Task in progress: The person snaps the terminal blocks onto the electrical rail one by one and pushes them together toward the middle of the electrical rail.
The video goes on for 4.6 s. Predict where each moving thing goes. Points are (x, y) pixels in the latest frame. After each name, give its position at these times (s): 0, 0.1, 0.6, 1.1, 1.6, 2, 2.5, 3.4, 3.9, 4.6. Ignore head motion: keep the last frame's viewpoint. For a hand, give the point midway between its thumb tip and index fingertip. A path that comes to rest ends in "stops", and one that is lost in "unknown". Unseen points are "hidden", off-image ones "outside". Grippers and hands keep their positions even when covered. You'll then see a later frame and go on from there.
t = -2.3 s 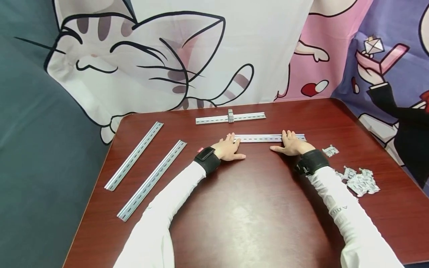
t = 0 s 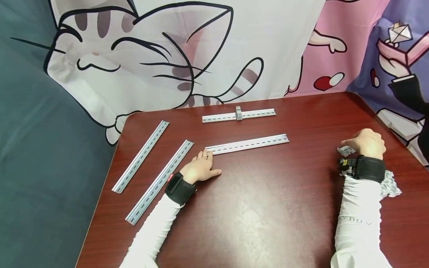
gray terminal block: (346, 151) (346, 151) (328, 141) (289, 138) (240, 145) (217, 150) (214, 151) hidden hidden (215, 150)
right hand: (342, 144) (342, 150) (319, 149) (284, 139) (235, 146) (214, 150) (211, 150) (208, 145) (208, 145) (213, 146)

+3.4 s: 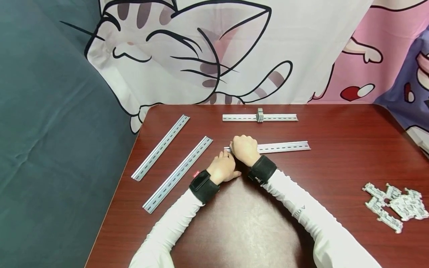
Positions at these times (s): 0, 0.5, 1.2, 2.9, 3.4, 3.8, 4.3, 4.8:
gray terminal block: hidden hidden hidden hidden hidden hidden (324, 150) (279, 148)

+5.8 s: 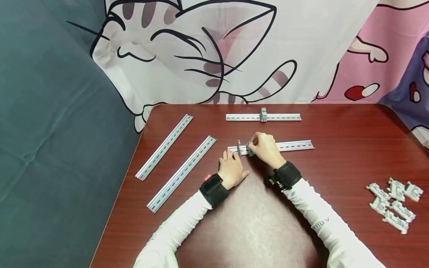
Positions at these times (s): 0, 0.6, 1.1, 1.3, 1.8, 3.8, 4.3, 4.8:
gray terminal block: (414, 192) (414, 192) (414, 192) (414, 192) (414, 192) (414, 192) (395, 178) (379, 165)

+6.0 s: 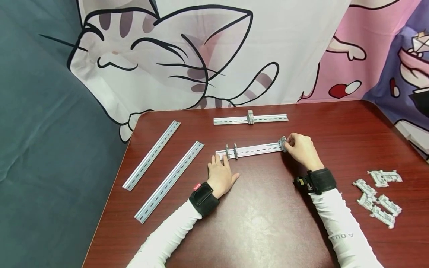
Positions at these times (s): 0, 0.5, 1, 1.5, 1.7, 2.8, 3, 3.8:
gray terminal block: (283, 144) (282, 144) (282, 143) (283, 144) (284, 147) (277, 144) (275, 145) (264, 147)
right hand: (283, 144) (282, 144) (281, 143) (279, 144) (278, 143) (274, 148) (271, 148) (261, 149)

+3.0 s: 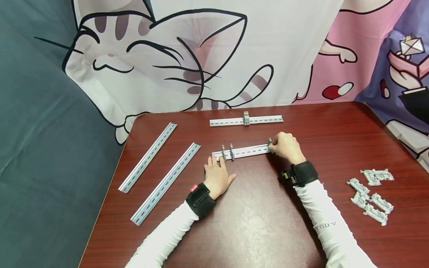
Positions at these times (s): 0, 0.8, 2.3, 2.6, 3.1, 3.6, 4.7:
gray terminal block: (232, 151) (232, 151) (232, 151) (232, 151) (232, 151) (234, 151) (250, 148)
gray terminal block: (270, 145) (259, 147) stops
right hand: (267, 148) (256, 150) (249, 143) (231, 155) (230, 157) (232, 156) (250, 154)

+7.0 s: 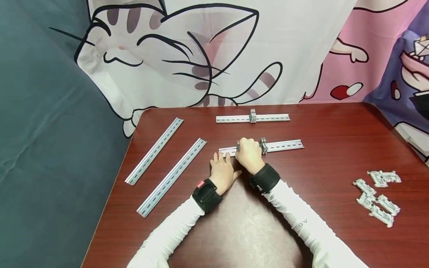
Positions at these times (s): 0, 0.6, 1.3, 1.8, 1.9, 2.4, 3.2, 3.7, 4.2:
slotted metal DIN rail: (261, 148) (261, 148) (261, 148) (261, 148) (261, 148) (261, 148) (261, 148) (260, 146) (258, 136)
gray terminal block: (239, 147) (249, 147) (259, 146) (260, 147) (260, 147) (260, 147) (259, 146) (258, 143) (255, 134)
gray terminal block: (262, 146) (262, 146) (262, 146) (262, 146) (262, 146) (262, 146) (261, 146) (260, 143) (258, 134)
gray terminal block: (265, 146) (265, 146) (265, 146) (265, 146) (265, 146) (265, 146) (264, 145) (263, 143) (260, 133)
left hand: (229, 162) (229, 162) (229, 162) (229, 162) (229, 162) (229, 162) (229, 161) (230, 158) (231, 148)
right hand: (235, 151) (246, 148) (258, 146) (274, 142) (277, 145) (268, 150) (276, 146) (273, 144) (276, 134)

